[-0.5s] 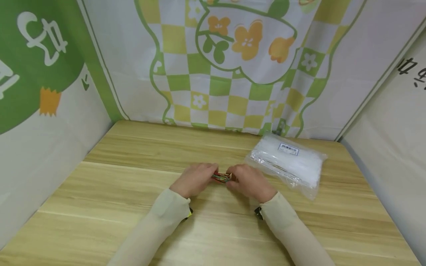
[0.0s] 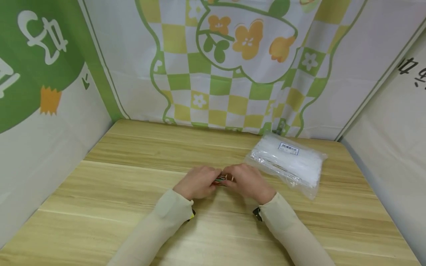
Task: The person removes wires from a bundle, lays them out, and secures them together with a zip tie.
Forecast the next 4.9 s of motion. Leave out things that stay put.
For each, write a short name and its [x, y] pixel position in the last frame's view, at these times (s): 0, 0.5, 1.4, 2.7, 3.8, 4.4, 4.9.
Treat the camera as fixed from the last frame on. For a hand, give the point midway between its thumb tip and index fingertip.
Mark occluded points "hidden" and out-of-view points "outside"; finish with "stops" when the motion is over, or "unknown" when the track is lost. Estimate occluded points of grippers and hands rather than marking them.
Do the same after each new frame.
red wire: [224, 177] [221, 177] [220, 177] [222, 172] [227, 165] [229, 164] [225, 159]
green wire: [222, 180] [221, 179] [218, 178] [213, 174] [203, 167] [206, 171] [205, 171]
black wire: [222, 178] [220, 178] [217, 177] [211, 172] [202, 166] [203, 170] [203, 170]
left hand: [211, 182] [212, 182] [209, 182] [205, 177] [195, 173] [199, 175] [199, 174]
right hand: [216, 181] [219, 177] [220, 179] [227, 171] [248, 163] [249, 163] [240, 167]

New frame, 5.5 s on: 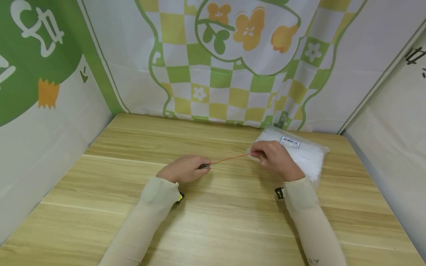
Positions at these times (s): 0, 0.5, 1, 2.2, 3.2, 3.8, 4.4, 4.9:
red wire: [229, 159] [236, 156] [239, 155] [232, 158] [228, 175] [216, 184] [216, 167] [216, 169]
green wire: [205, 166] [211, 162] [204, 160] [190, 163] [176, 168] [185, 165] [179, 169] [178, 171]
black wire: [203, 166] [200, 165] [194, 160] [181, 162] [163, 167] [172, 160] [171, 163] [170, 167]
left hand: [200, 171] [197, 169] [190, 166] [178, 167] [162, 173] [176, 162] [168, 166] [167, 169]
right hand: [245, 154] [259, 154] [266, 154] [266, 159] [260, 174] [246, 175] [254, 170] [254, 172]

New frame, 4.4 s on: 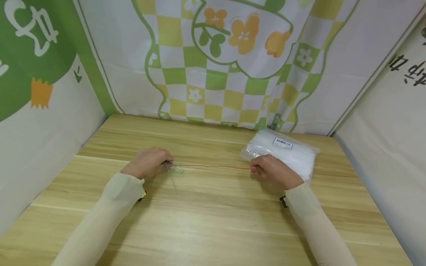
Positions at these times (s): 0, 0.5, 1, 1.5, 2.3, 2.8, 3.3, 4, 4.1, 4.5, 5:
green wire: [175, 170] [173, 172] [175, 174] [177, 171] [197, 166] [205, 166] [206, 168] [214, 172] [215, 173] [215, 171] [222, 164]
black wire: [167, 163] [166, 167] [164, 169] [167, 168] [187, 166] [195, 165] [199, 167] [206, 173] [206, 173] [203, 171] [201, 169]
left hand: [164, 167] [162, 170] [161, 173] [163, 170] [180, 167] [189, 168] [191, 169] [201, 178] [201, 179] [197, 175] [195, 175]
right hand: [248, 170] [248, 172] [246, 174] [246, 174] [224, 175] [212, 177] [207, 178] [219, 169] [222, 168] [227, 165] [237, 160]

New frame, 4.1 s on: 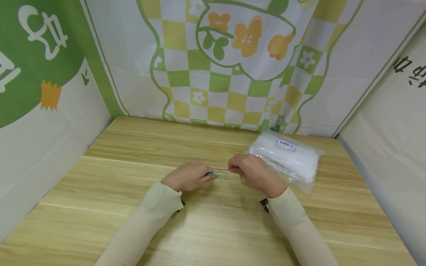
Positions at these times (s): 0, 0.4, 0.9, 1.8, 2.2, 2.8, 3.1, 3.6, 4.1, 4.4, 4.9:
green wire: [218, 174] [219, 172] [225, 165] [231, 161] [230, 165] [230, 163] [231, 162] [231, 161] [231, 161] stops
black wire: [210, 174] [206, 172] [204, 169] [201, 165] [199, 173] [199, 165] [198, 164] [193, 163] [190, 165] [185, 163] [182, 162]
left hand: [205, 179] [201, 176] [198, 176] [198, 169] [192, 177] [197, 171] [195, 169] [189, 168] [186, 170] [184, 169] [177, 166]
right hand: [225, 169] [230, 166] [240, 161] [258, 156] [255, 160] [257, 158] [260, 156] [264, 155] [265, 156] [269, 157] [265, 159]

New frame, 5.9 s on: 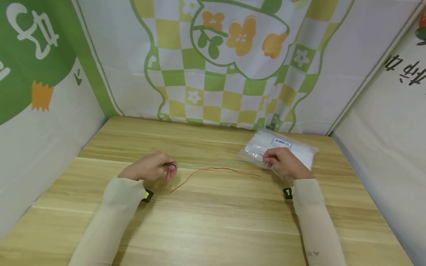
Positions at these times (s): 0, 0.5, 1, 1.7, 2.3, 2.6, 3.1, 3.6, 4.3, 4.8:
green wire: [220, 163] [217, 162] [215, 164] [212, 167] [213, 168] [218, 167] stops
black wire: [171, 165] [168, 162] [165, 167] [158, 167] [162, 164] [169, 164] [188, 166] [202, 170] [218, 174] [222, 174]
left hand: [168, 170] [163, 167] [162, 171] [153, 172] [158, 168] [164, 167] [181, 166] [196, 171] [211, 176] [210, 175]
right hand: [260, 159] [253, 162] [250, 166] [249, 171] [248, 169] [246, 166] [232, 169] [222, 174] [215, 177] [223, 175]

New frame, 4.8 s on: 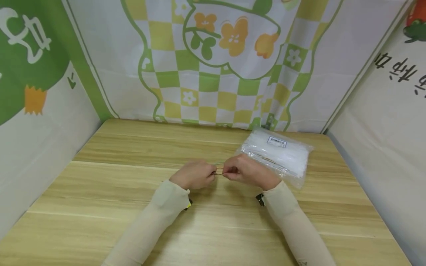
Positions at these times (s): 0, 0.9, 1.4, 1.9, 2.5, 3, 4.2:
black wire: [218, 174] [219, 173] [221, 165] [218, 165] [216, 163] [216, 162] [214, 160]
left hand: [206, 176] [204, 177] [192, 175] [181, 173] [171, 169] [168, 168] [160, 166]
right hand: [219, 175] [221, 173] [238, 164] [243, 162] [248, 161] [250, 159] [253, 158]

